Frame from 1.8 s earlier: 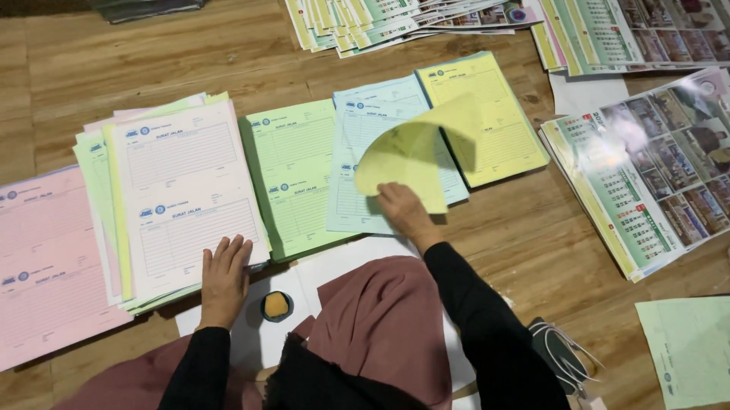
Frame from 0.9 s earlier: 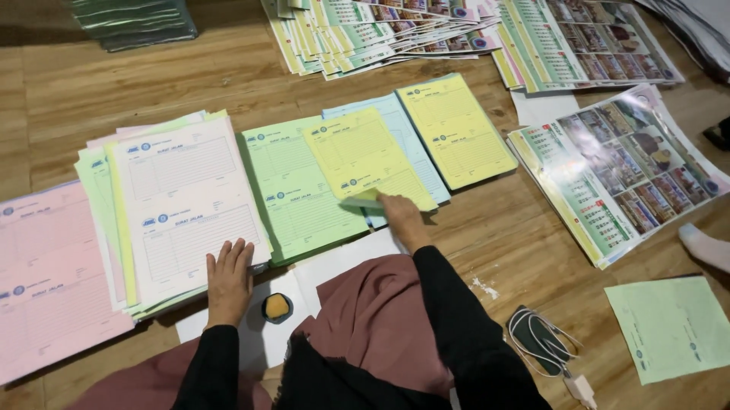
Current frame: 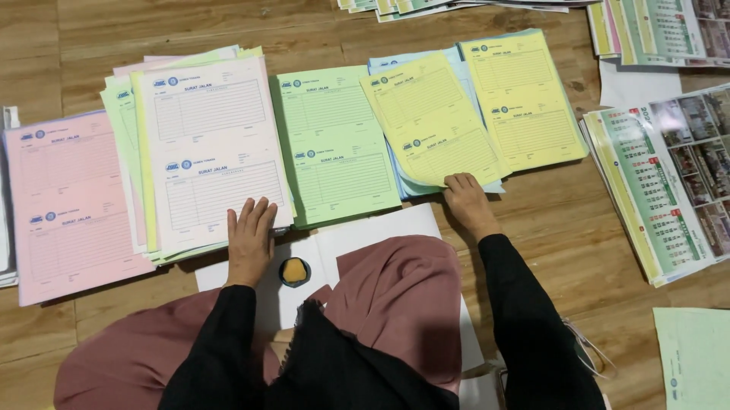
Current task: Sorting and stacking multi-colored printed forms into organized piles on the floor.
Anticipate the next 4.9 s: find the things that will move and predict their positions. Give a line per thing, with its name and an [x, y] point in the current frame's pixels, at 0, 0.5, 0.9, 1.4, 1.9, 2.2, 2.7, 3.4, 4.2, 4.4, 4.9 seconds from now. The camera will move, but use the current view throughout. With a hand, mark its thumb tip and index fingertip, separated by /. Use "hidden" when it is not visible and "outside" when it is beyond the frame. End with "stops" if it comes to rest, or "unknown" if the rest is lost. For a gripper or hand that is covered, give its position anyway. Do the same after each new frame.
yellow printed form: [431, 121] [437, 127] [475, 108] [366, 150] [364, 155] [361, 156] [380, 136] [378, 141] [434, 125] [395, 56] [212, 159]
blue printed form: [439, 125] [433, 138] [436, 99] [360, 161] [363, 166] [374, 168] [390, 171] [391, 174] [328, 146] [313, 139] [265, 118]
green printed form: [334, 145] [334, 145] [334, 145] [334, 145] [319, 150] [325, 145] [371, 178] [369, 175] [394, 119] [373, 74] hidden
white printed form: hidden hidden hidden outside outside outside outside outside [69, 231] [77, 243] [78, 237]
pink printed form: [71, 207] [71, 207] [71, 207] [71, 207] [71, 207] [71, 207] [71, 207] [71, 207] [71, 207] [120, 203] [116, 222]
left hand: [271, 230]/[276, 204] [267, 237]/[274, 207] [190, 257]/[168, 224] [193, 250]/[169, 225] [126, 237]/[104, 216] [24, 273]/outside outside outside [137, 280]/[133, 279] [137, 280]/[133, 281] [112, 276]/[110, 273]
right hand: [446, 188]/[451, 194] [453, 199]/[457, 195] [459, 124]/[460, 117] [346, 230]/[351, 220] [349, 218]/[353, 218] [349, 219]/[350, 217] [377, 200]/[385, 200] [373, 201]/[380, 198] [426, 151]/[430, 152] [376, 110]/[373, 96] [218, 239]/[200, 233]

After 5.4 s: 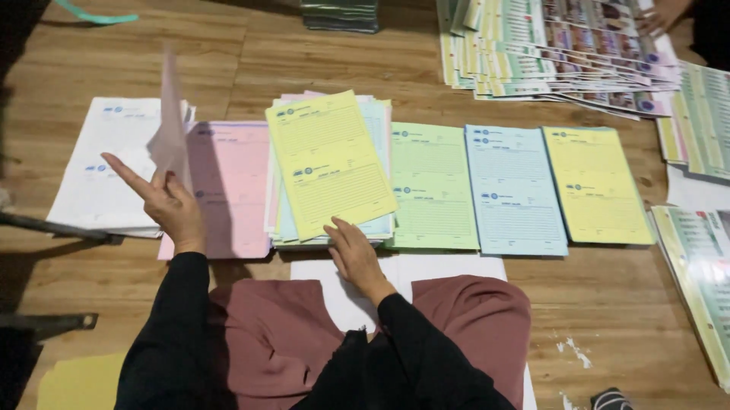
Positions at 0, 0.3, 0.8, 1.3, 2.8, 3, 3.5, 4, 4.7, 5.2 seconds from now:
white printed form: [167, 125] [326, 163] [329, 157] stops
pink printed form: [175, 120] [305, 113] hidden hidden hidden hidden hidden hidden hidden hidden
yellow printed form: [597, 184] [597, 184] [597, 184] [597, 184] [597, 184] [597, 184] [597, 184] [597, 184] [594, 194] [561, 171]
left hand: [175, 185]/[158, 162] [353, 220]/[377, 200] [150, 135]/[194, 131] [278, 128]/[275, 96] unknown
right hand: [335, 248]/[331, 226] [520, 238]/[542, 225] unknown

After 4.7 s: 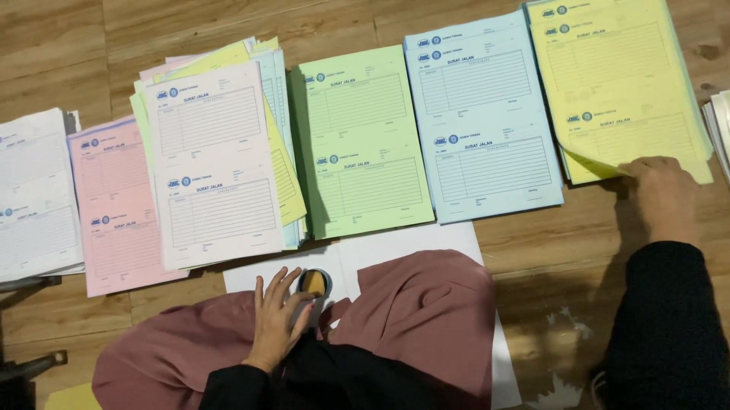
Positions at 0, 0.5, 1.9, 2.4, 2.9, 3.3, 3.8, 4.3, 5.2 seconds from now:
yellow printed form: [622, 100] [535, 105] hidden hidden [443, 120] [371, 165] [376, 165] [321, 93] [103, 80]
blue printed form: [485, 125] [485, 125] hidden hidden [391, 123] hidden hidden hidden hidden
green printed form: [365, 142] [365, 142] [365, 142] [365, 142] [365, 142] [365, 142] [349, 141] [316, 88] hidden
white printed form: [29, 194] [29, 194] [29, 194] [16, 195] [49, 220] [109, 224] [108, 239] [51, 229] [184, 169]
pink printed form: [117, 208] [117, 208] [117, 208] [117, 208] [117, 208] [117, 208] [145, 202] [78, 226] [197, 132]
left hand: [313, 307]/[311, 298] [310, 315]/[312, 305] [90, 251]/[74, 228] [39, 239]/[39, 239] [107, 253]/[107, 254] [168, 274]/[168, 262] [166, 278]/[164, 274] [74, 276]/[71, 271] [260, 228]/[260, 213]
right hand: [636, 174]/[635, 164] [512, 158]/[498, 159] unknown

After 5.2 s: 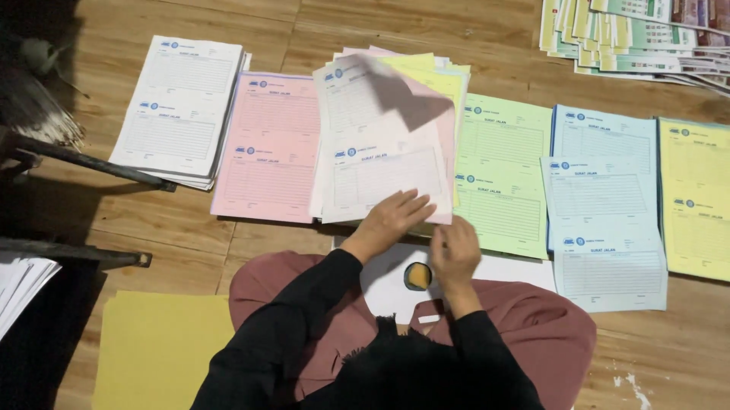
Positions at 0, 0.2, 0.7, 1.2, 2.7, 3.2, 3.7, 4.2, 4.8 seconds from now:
white printed form: [382, 142] [382, 147] [386, 149] [387, 151] [388, 137] [394, 136] [393, 153] [391, 165] [384, 175]
pink printed form: [428, 120] [442, 136] [448, 133] [450, 132] hidden hidden hidden hidden hidden
stack of mixed-color forms: [390, 142] [390, 142] [392, 142] [392, 144] [393, 132] [399, 129] [398, 145] [395, 160] [388, 169]
left hand: [423, 218]/[433, 205] [416, 247]/[424, 215] [339, 90]/[323, 97] [327, 129]/[312, 136] [333, 81]/[328, 88] [333, 72]/[325, 74] [320, 155]/[312, 157] [316, 179]/[310, 176] [321, 212]/[314, 190]
right hand: [436, 228]/[434, 222] [476, 190]/[478, 180] [451, 110]/[468, 114] [445, 158]/[467, 155] [446, 110]/[470, 106] [465, 104]/[478, 104] [447, 204]/[471, 191] [434, 233]/[462, 214] [399, 261]/[398, 223]

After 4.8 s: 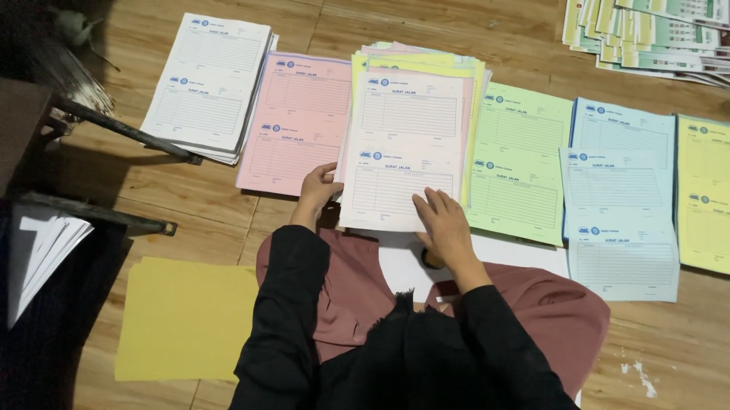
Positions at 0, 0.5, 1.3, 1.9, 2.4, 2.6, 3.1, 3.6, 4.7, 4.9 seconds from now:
white printed form: [405, 150] [447, 110] [433, 122] [426, 110] [411, 127] [412, 125] [409, 117] [408, 98] [412, 120] [412, 119]
left hand: [341, 187]/[335, 167] [357, 187]/[332, 152] [378, 201]/[368, 179] [393, 205]/[376, 188] [365, 208]/[365, 205] [366, 206]/[363, 206] [364, 192]/[363, 184] [382, 190]/[375, 184] [376, 199]/[370, 201] [370, 195]/[369, 195]
right hand: [414, 234]/[416, 197] [451, 186]/[443, 172] [426, 191]/[429, 195] [435, 165]/[425, 154] [423, 199]/[417, 184] [422, 197]/[416, 185] [424, 185]/[419, 175] [439, 160]/[429, 147] [430, 190]/[419, 181] [425, 192]/[416, 180]

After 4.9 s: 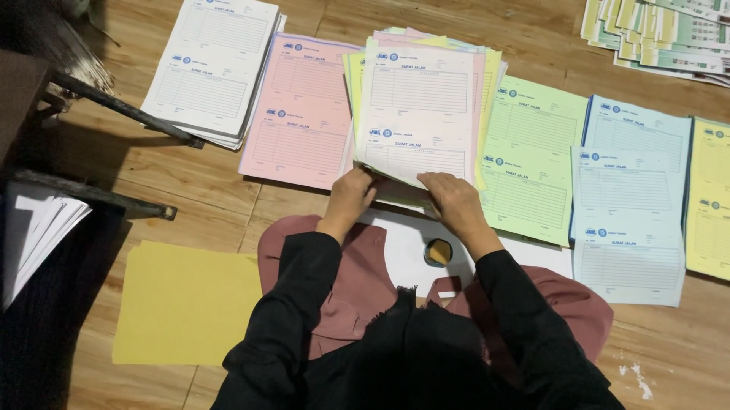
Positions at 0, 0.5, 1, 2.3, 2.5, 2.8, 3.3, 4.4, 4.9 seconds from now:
left hand: [371, 190]/[369, 190] [341, 167]/[331, 152] [347, 183]/[332, 151] [353, 181]/[331, 139] [363, 190]/[332, 143] [360, 170]/[349, 142] [374, 183]/[358, 182] [352, 189]/[354, 173] [361, 185]/[358, 176]
right hand: [428, 189]/[420, 176] [442, 147]/[432, 135] [427, 158]/[421, 145] [417, 195]/[416, 177] [424, 188]/[418, 176] [429, 184]/[421, 173] [432, 157]/[425, 151] [429, 165]/[424, 159] [421, 189]/[416, 173]

